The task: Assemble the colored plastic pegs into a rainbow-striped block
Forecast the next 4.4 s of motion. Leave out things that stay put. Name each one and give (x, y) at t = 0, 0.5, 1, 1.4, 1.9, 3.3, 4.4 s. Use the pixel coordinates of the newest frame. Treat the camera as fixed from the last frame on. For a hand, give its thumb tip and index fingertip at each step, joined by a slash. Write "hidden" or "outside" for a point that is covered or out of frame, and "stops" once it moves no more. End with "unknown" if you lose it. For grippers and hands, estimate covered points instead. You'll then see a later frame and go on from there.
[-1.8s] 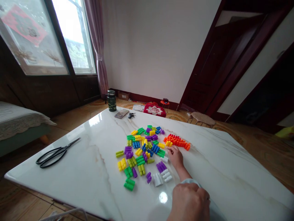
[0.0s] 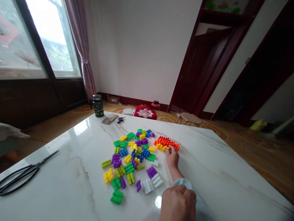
yellow peg block: (123, 138) (123, 138) (123, 138) (123, 138) (123, 138) (124, 138) (137, 136)
left hand: (192, 201)/(194, 202) (191, 200)/(194, 204) (191, 200)/(194, 204) (191, 201)/(194, 205) (192, 201)/(194, 205) (123, 142)/(124, 135) (137, 136)/(138, 134)
right hand: (168, 149)/(168, 147) (165, 151)/(163, 150) (164, 152)/(162, 152) (163, 153)/(160, 150) (165, 151)/(163, 152) (166, 171)/(163, 161) (166, 172)/(163, 161)

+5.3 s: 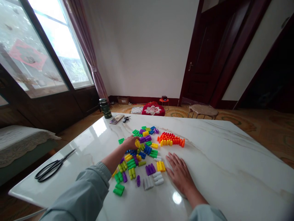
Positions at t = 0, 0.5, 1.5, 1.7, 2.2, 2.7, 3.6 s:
yellow peg block: (138, 144) (140, 144) (152, 172) stops
yellow peg block: (146, 133) (146, 133) (146, 134) (147, 136) (153, 151) (153, 162) (153, 162)
left hand: (137, 149)/(140, 140) (138, 145)/(142, 143) (144, 135)/(147, 132) (145, 135)/(147, 134) (156, 146)/(156, 142) (159, 150)/(160, 146) (137, 150)/(137, 150)

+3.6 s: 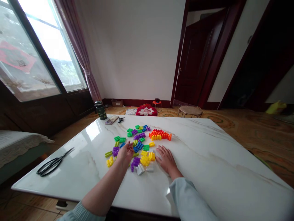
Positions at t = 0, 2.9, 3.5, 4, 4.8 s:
yellow peg block: (152, 157) hidden (151, 155) (154, 154) (155, 150)
left hand: (130, 143)/(130, 143) (166, 178)/(164, 176) (168, 180)/(168, 180) (169, 181)/(169, 182) (167, 178)/(167, 178)

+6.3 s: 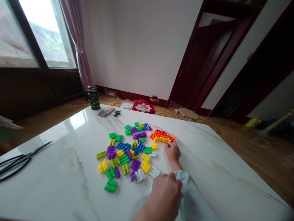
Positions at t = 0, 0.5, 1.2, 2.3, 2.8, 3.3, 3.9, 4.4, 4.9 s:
yellow peg block: (146, 166) (146, 166) hidden hidden hidden (156, 151) (174, 148) (174, 143) (173, 143)
left hand: (182, 197)/(180, 194) (181, 195)/(178, 193) (181, 184)/(181, 179) (180, 186)/(181, 181) (180, 187)/(179, 181) (180, 187)/(182, 184) (181, 187)/(182, 188) stops
right hand: (168, 145)/(167, 143) (168, 145)/(166, 144) (135, 154)/(134, 150) unknown

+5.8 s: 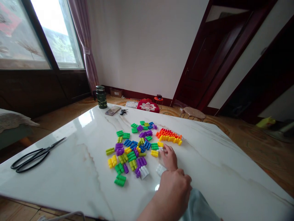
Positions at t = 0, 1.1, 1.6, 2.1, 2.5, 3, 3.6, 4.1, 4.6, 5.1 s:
yellow peg block: (113, 161) (113, 161) (113, 161) (113, 161) (114, 161) (114, 150) (168, 160) (170, 160) (172, 148) (165, 142)
left hand: (189, 187)/(188, 190) (192, 194)/(189, 192) (189, 194)/(186, 191) (163, 168)/(164, 164) (113, 161)/(117, 153) (117, 152)/(113, 150) (172, 159)/(165, 161) (169, 161)/(170, 162) (176, 194)/(170, 184) (173, 192)/(167, 180)
right hand: (162, 150)/(162, 144) (186, 132)/(180, 134) (202, 146)/(188, 139) unknown

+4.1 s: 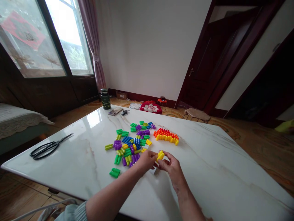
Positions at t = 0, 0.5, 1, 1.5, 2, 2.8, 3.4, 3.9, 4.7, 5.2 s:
yellow peg block: (160, 156) (167, 147) (161, 141) stops
yellow peg block: hidden (124, 146) (124, 146) (124, 146) (124, 146) (125, 146) (126, 145) (150, 149) (170, 143) (167, 140)
left hand: (159, 157)/(162, 159) (163, 187)/(160, 178) (161, 185)/(157, 175) (161, 185)/(156, 174) (159, 184)/(155, 173) (124, 147)/(127, 145) (127, 148)/(128, 143) (148, 144)/(149, 147) (162, 177)/(160, 169) (161, 178)/(158, 170)
right hand: (159, 159)/(160, 151) (164, 147)/(168, 144) (164, 145)/(163, 140) (161, 144)/(160, 145) (161, 146)/(160, 143) (157, 160)/(155, 157) (155, 164)/(153, 159) (154, 153)/(153, 151) (172, 145)/(172, 143) (167, 142)/(168, 140)

